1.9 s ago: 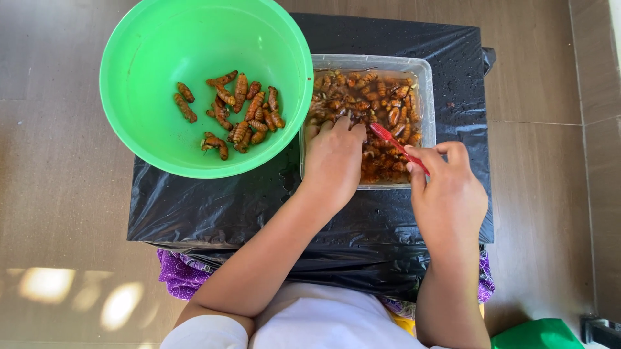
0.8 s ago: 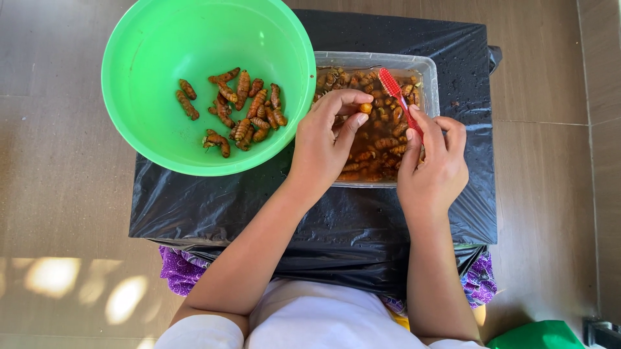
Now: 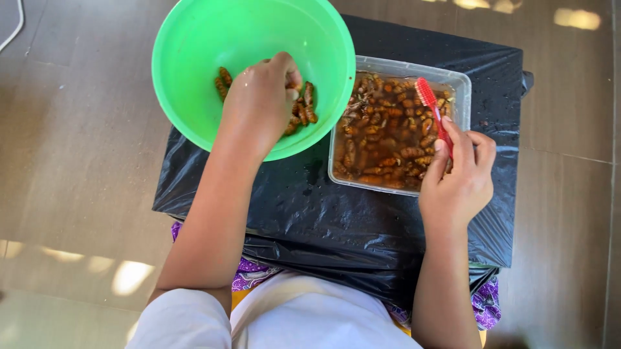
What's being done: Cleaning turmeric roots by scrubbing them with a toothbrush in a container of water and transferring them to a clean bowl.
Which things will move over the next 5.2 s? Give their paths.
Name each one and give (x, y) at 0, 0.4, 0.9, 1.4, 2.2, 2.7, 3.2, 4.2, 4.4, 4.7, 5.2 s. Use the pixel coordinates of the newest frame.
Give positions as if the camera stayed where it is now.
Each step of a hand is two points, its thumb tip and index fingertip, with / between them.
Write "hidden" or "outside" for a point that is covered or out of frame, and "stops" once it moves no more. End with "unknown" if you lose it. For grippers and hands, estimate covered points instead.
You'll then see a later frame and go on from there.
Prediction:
red toothbrush: (437, 114) (434, 113) (443, 115) (446, 110) (412, 144) (417, 141) (430, 125) (421, 143) (436, 128) (429, 134) (430, 135)
ridged turmeric root: hidden hidden hidden hidden (397, 108) (396, 119) (403, 124) (400, 120) (402, 122) (397, 121) (394, 124)
left hand: (288, 94)/(291, 85) (277, 90)/(286, 71) (382, 124)/(396, 123) (404, 150)/(406, 142) (388, 115)/(397, 100) (389, 118)/(402, 104) (397, 131)/(404, 114) (405, 130)/(404, 102) (406, 135)/(404, 109) (402, 138)/(400, 114) (401, 138)/(401, 115)
right hand: (441, 146)/(448, 123) (442, 144)/(447, 122) (449, 143)/(451, 121) (452, 138)/(454, 115) (429, 165)/(425, 143) (432, 159)/(428, 142) (441, 149)/(440, 129) (431, 164)/(431, 146) (445, 153)/(446, 133) (439, 156)/(439, 139) (439, 157)/(440, 137)

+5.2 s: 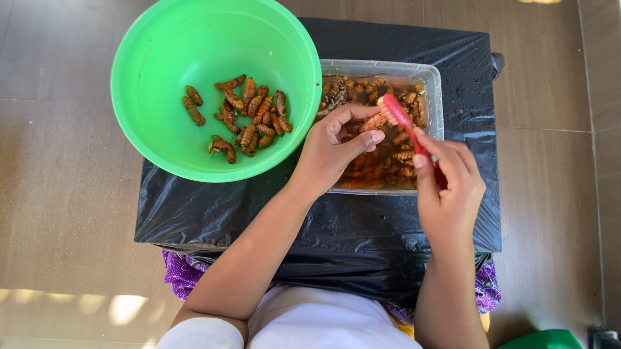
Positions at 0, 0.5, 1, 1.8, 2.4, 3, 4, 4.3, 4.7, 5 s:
red toothbrush: (409, 130) (393, 140) (409, 134) (404, 134) (403, 134) (406, 157) (397, 134) (393, 143) (397, 142) (400, 141)
ridged turmeric root: (374, 122) (366, 127) (370, 127) (371, 123) (372, 124) (367, 137) (372, 125) (378, 117) (379, 119) (376, 125)
left hand: (382, 135)/(380, 113) (383, 138)/(376, 115) (381, 136)/(370, 97) (371, 130)/(349, 68) (367, 138)/(344, 68) (365, 148)/(371, 121) (366, 134)/(374, 108) (374, 139)/(374, 104) (382, 143)/(380, 105) (386, 144)/(382, 105)
right hand: (421, 151)/(420, 131) (411, 158)/(406, 139) (424, 155)/(422, 136) (419, 155)/(416, 137) (414, 163)/(416, 138) (432, 180)/(422, 160) (413, 154)/(409, 133) (411, 162)/(406, 139) stops

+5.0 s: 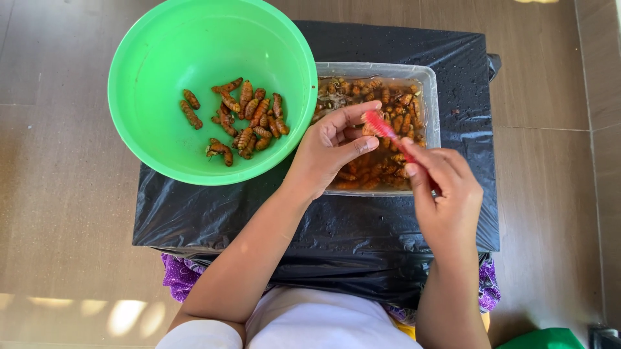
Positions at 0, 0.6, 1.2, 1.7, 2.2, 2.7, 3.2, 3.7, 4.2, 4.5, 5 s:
red toothbrush: (396, 141) (404, 128) (395, 136) (404, 129) (397, 135) (386, 142) (385, 140) (388, 135) (402, 128) (387, 136) (404, 125)
left hand: (382, 144)/(378, 105) (383, 146)/(375, 110) (370, 129)/(371, 105) (356, 119)/(372, 111) (352, 120)/(370, 112) (353, 120)/(372, 110) (349, 118)/(371, 107) (355, 119)/(376, 111) (356, 120)/(377, 117) (355, 117)/(376, 124) (358, 112)/(366, 145)
right hand: (410, 161)/(405, 141) (419, 151)/(417, 131) (410, 156)/(408, 137) (419, 150)/(417, 131) (411, 152)/(407, 133) (401, 158)/(396, 139) (412, 154)/(407, 134) (402, 153)/(398, 134) (414, 148)/(414, 129) (401, 152)/(398, 133) (417, 148)/(418, 127)

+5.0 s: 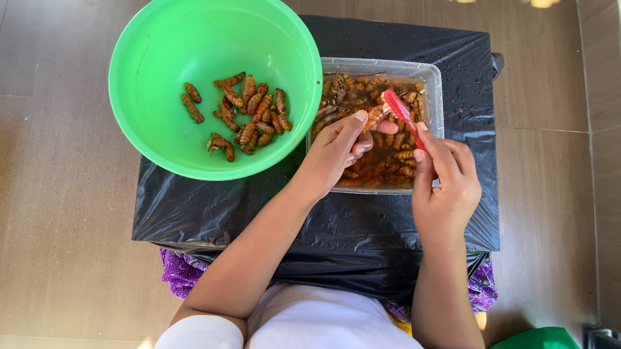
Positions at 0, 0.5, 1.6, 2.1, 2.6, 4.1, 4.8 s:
red toothbrush: (409, 124) (414, 123) (411, 126) (408, 126) (405, 125) (395, 135) (407, 134)
ridged turmeric root: (375, 116) (380, 115) (379, 119) (378, 119) (377, 118) (363, 124) (372, 111)
left hand: (364, 109)/(372, 143) (369, 122)/(382, 112) (374, 129)/(383, 100) (368, 128)/(382, 102) (369, 130)/(381, 102) (353, 127)/(378, 110) (365, 111)/(374, 97)
right hand: (422, 147)/(424, 126) (424, 148)/(426, 127) (422, 147)/(423, 126) (424, 149)/(422, 128) (422, 148)/(419, 126) (409, 152)/(406, 134) (416, 156)/(418, 136)

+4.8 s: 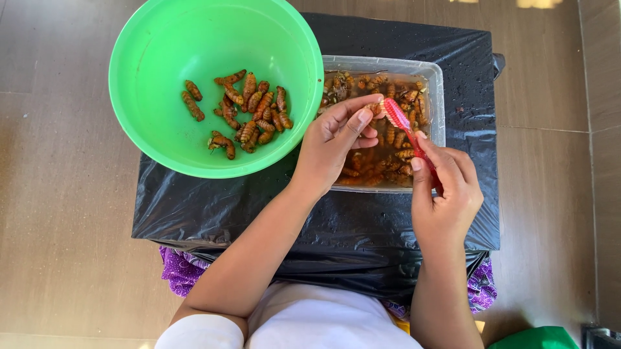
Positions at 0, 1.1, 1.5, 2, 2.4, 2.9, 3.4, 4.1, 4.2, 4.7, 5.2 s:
red toothbrush: (409, 134) (416, 124) (418, 145) (412, 142) (416, 135) (403, 159) (406, 152) (405, 134) (411, 126) (419, 126) (409, 131)
left hand: (368, 111)/(377, 97) (380, 124)/(383, 111) (371, 120)/(364, 111) (373, 127)/(366, 109) (377, 130)/(361, 112) (359, 152)/(374, 138) (363, 145)/(364, 140) (377, 130)/(375, 115) (380, 132)/(378, 116) (373, 126)/(373, 107) (373, 128)/(364, 117)
right hand: (419, 156)/(421, 136) (424, 147)/(427, 128) (424, 164)/(427, 146) (418, 161)/(420, 144) (423, 157)/(426, 139) (425, 180)/(417, 168) (422, 171)/(416, 155) (422, 155)/(419, 138) (427, 148)/(423, 130) (429, 155)/(428, 131) (423, 159)/(421, 135)

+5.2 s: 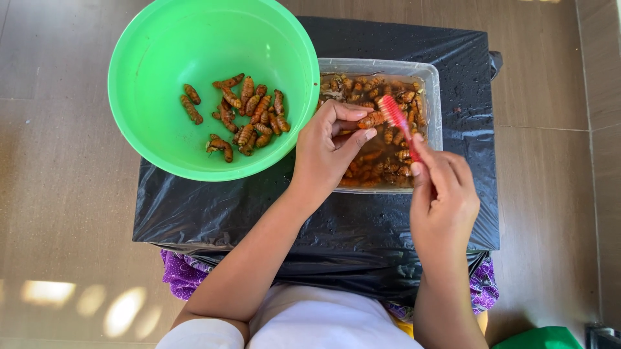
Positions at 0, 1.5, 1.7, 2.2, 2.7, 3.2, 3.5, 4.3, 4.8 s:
red toothbrush: (406, 131) (417, 135) (399, 144) (414, 129) (412, 129) (406, 132) (393, 139) (403, 137) (413, 129)
left hand: (370, 129)/(360, 118) (379, 134)/(362, 125) (382, 137)/(363, 129) (381, 135)/(363, 129) (377, 132)/(364, 122) (370, 130)/(360, 121) (372, 127)/(359, 106) (370, 128)/(350, 100) (362, 120)/(354, 105)
right hand: (420, 159)/(418, 135) (429, 158)/(426, 137) (414, 166)/(410, 145) (426, 155)/(423, 133) (427, 155)/(424, 135) (420, 156)/(417, 133) (407, 162)/(405, 141) (416, 161)/(414, 141) (423, 156)/(423, 136)

